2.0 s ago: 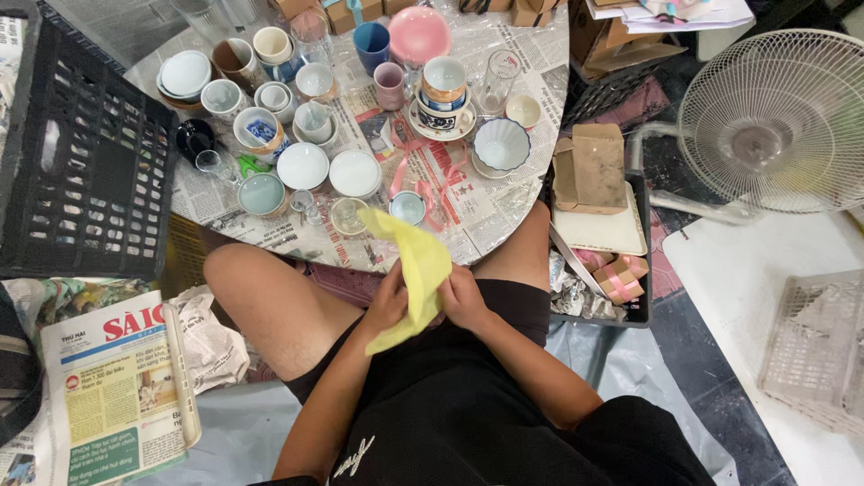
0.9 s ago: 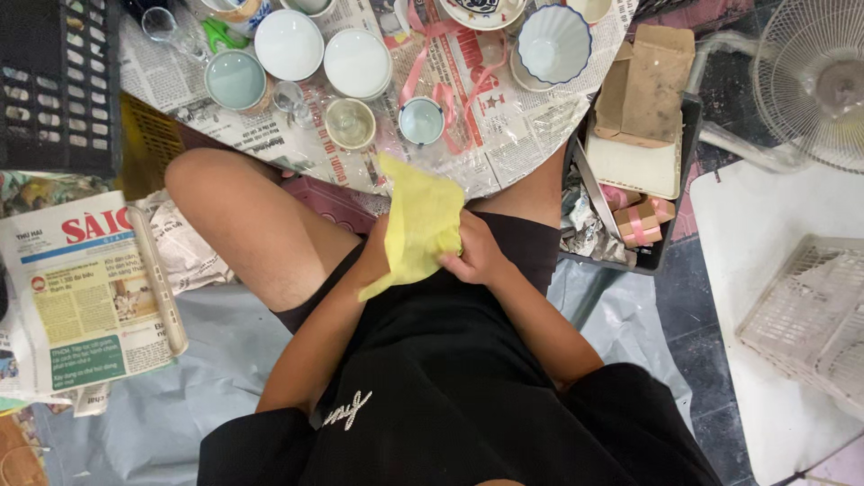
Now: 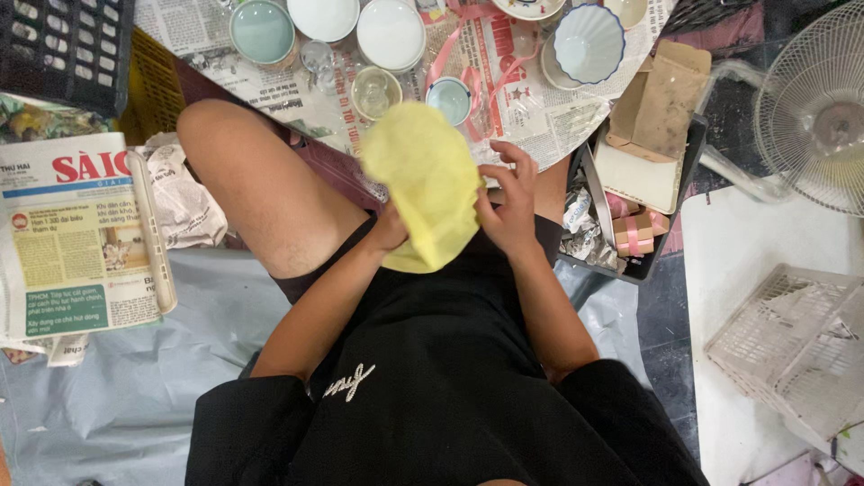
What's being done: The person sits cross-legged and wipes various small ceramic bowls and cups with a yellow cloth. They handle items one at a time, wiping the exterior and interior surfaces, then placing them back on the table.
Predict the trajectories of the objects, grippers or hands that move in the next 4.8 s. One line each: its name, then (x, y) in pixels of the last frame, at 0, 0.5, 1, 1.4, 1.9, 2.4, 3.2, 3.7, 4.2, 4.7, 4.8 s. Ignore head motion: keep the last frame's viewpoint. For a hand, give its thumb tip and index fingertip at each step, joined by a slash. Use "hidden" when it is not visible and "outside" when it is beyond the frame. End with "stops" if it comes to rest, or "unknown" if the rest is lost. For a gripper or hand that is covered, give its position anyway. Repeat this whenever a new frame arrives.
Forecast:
yellow cloth: (425, 182) (414, 201) (422, 185) (457, 206) (467, 201) (453, 222) (440, 216) (437, 208) (463, 216) stops
small blue and white teacup: hidden hidden hidden hidden (447, 201) (445, 218) (439, 201) (436, 194) (393, 155) (440, 89) (446, 90)
left hand: (422, 190)/(441, 173) (428, 191)/(444, 172) (438, 190)/(453, 170) (435, 196)/(453, 192) (450, 222)/(458, 183) (447, 239)/(464, 198) (439, 234)/(447, 204) (412, 183)/(425, 205) (357, 151)/(389, 145) (441, 112)/(424, 65) (454, 119)/(430, 66)
right hand: (480, 191)/(480, 173) (474, 201)/(465, 189) (470, 201)/(478, 193) (453, 236)/(444, 214) (469, 216)/(453, 203) (476, 206)/(456, 210) (458, 236)/(440, 235) (434, 227)/(425, 222) (494, 241)/(494, 220) (491, 244)/(487, 227) (485, 244)/(485, 234)

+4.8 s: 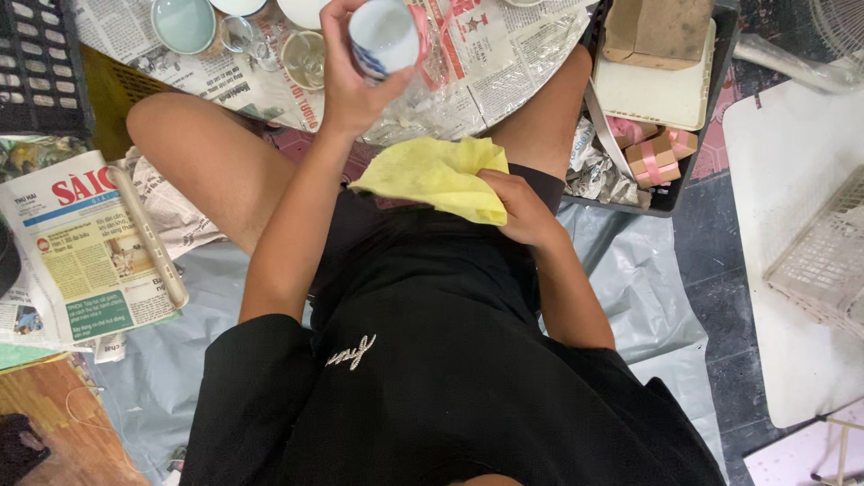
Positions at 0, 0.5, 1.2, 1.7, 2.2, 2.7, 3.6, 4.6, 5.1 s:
yellow cloth: (437, 175) (430, 179) (508, 169) (496, 192) (577, 134) (456, 149) (396, 163) (375, 170) (393, 203)
fluted bowl with blue rim: outside outside outside outside (500, 171) (451, 243) hidden hidden (362, 157)
left hand: (409, 67)/(363, 5) (415, 67)/outside (505, 71)/(528, 24) (534, 34)/(539, 24) (439, 123)/(443, 133) (432, 181)/(435, 183) (377, 123)/(407, 105) (378, 122)/(399, 97) (336, 135)/(387, 111)
right hand: (473, 206)/(471, 194) (468, 207)/(463, 195) (554, 176)/(556, 161) (531, 191)/(532, 175) (629, 133)/(609, 118) (514, 150)/(504, 146) (411, 194)/(408, 180) (386, 218)/(386, 140) (416, 228)/(382, 186)

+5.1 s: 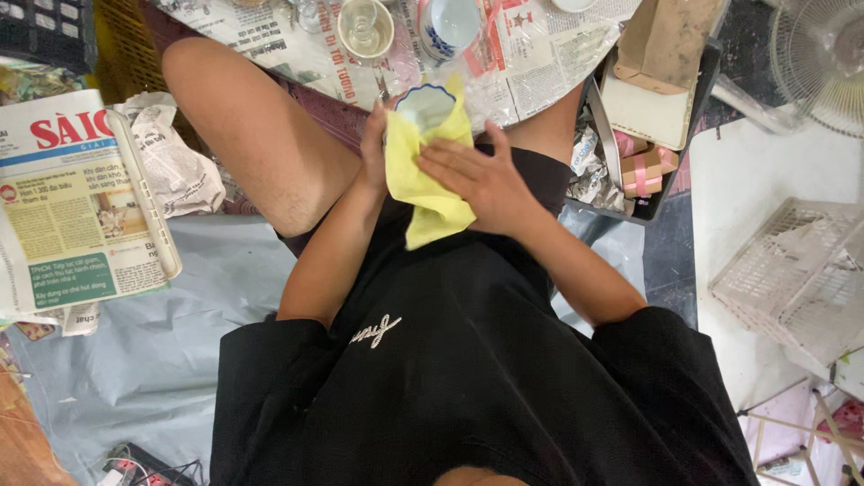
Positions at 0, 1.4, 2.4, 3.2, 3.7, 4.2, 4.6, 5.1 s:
yellow cloth: (427, 175) (427, 139) (443, 149) (400, 170) (407, 140) (417, 134) (388, 139) (422, 153)
fluted bowl with blue rim: (425, 111) (397, 138) (419, 135) hidden hidden hidden (430, 95) (439, 101)
left hand: (375, 105)/(425, 95) (374, 106)/(423, 88) (392, 103)/(439, 95) (424, 124)/(446, 102) (428, 121)/(448, 103) (413, 111)/(429, 91) (416, 118)/(436, 98) (420, 116)/(440, 99)
right hand: (441, 206)/(422, 154) (467, 181)/(455, 90) (437, 200)/(447, 115) (428, 162)/(433, 125) (428, 155)/(424, 127) (444, 182)/(432, 110) (429, 183)/(406, 156) (452, 168)/(436, 136)

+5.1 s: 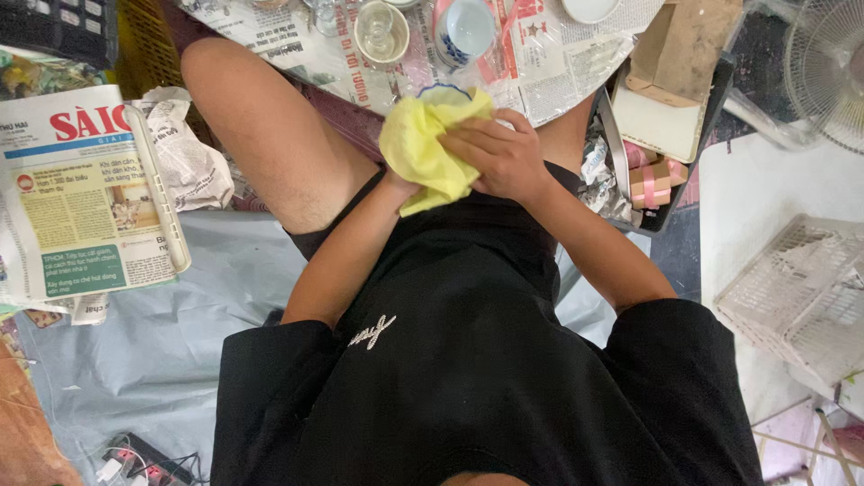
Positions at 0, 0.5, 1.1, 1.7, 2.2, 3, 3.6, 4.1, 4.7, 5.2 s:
yellow cloth: (425, 149) (402, 133) (471, 156) (488, 161) (487, 161) (484, 167) (468, 168) (459, 163) (470, 163) (474, 146)
fluted bowl with blue rim: (443, 100) (430, 92) (465, 123) (479, 123) (499, 119) (476, 127) (469, 118) (458, 111) (460, 114) (466, 109)
left hand: (423, 115)/(443, 99) (425, 116)/(451, 108) (439, 118)/(464, 101) (481, 155)/(476, 88) (472, 151)/(475, 112) (477, 156)/(472, 92) (457, 146)/(470, 112) (449, 135)/(454, 116) (472, 156)/(449, 82) (474, 155)/(462, 70)
right hand: (455, 165)/(441, 132) (429, 173)/(412, 142) (471, 163)/(488, 166) (487, 157)/(484, 143) (501, 163)/(505, 142) (484, 166)/(494, 137) (472, 167)/(479, 142) (479, 160)/(483, 133) (481, 153)/(482, 129) (487, 156)/(480, 136)

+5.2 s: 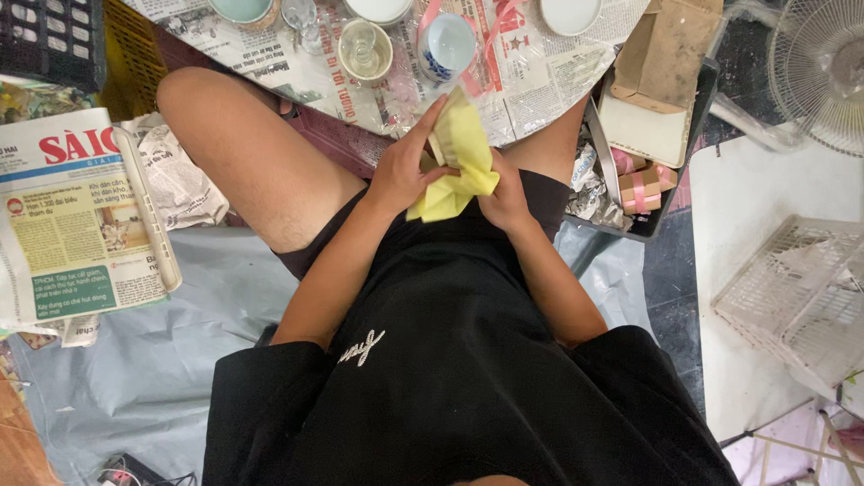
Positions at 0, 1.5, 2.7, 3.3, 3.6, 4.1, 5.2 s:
yellow cloth: (459, 165) (416, 170) (388, 157) (391, 146) (420, 180) (413, 158) (437, 155)
left hand: (458, 176)/(440, 97) (407, 139)/(437, 119) (374, 142)/(411, 124) (389, 155)/(408, 121) (445, 186)/(446, 153) (434, 197)/(443, 163) (444, 197)/(447, 187)
right hand: (473, 173)/(465, 155) (411, 143)/(443, 109) (408, 179)/(397, 164) (436, 167)/(452, 127) (448, 161)/(448, 121) (448, 165)/(452, 124) (466, 155)/(454, 143)

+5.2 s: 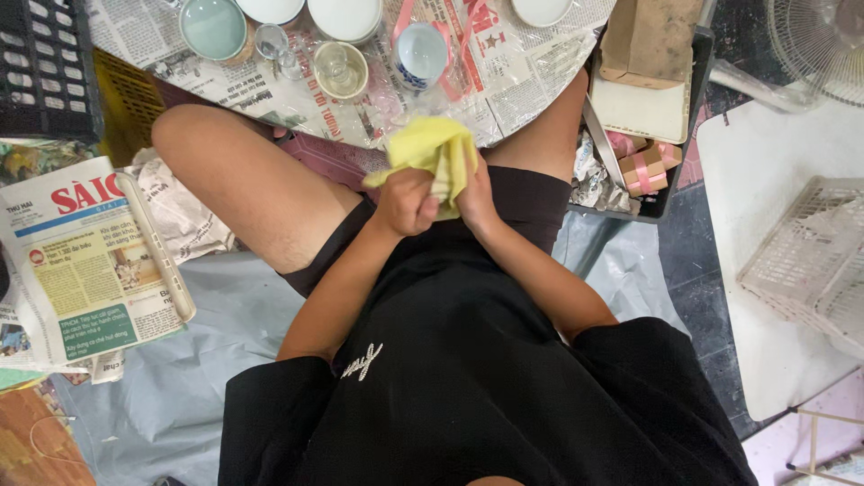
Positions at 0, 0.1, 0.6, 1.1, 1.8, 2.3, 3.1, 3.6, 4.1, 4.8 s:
yellow cloth: (429, 151) (416, 154) (401, 164) (394, 159) (382, 151) (382, 171) (412, 118) (386, 170) (393, 154) (400, 169)
fluted bowl with blue rim: hidden hidden hidden (411, 161) hidden hidden hidden (386, 126) hidden hidden
left hand: (440, 196)/(443, 184) (421, 185)/(430, 164) (388, 157)/(412, 138) (367, 158)/(400, 129) (363, 153)/(381, 127) (363, 143)/(386, 127) (394, 143)/(408, 124) (362, 135)/(392, 119) (376, 145)/(407, 120) (395, 136)/(421, 117)
right hand: (459, 146)/(446, 134) (439, 156)/(440, 122) (403, 215)/(404, 178) (407, 200)/(425, 124) (413, 187)/(434, 133) (433, 192)/(428, 177) (427, 189)/(410, 159) (424, 207)/(408, 177) (388, 244)/(386, 178) (425, 186)/(437, 107)

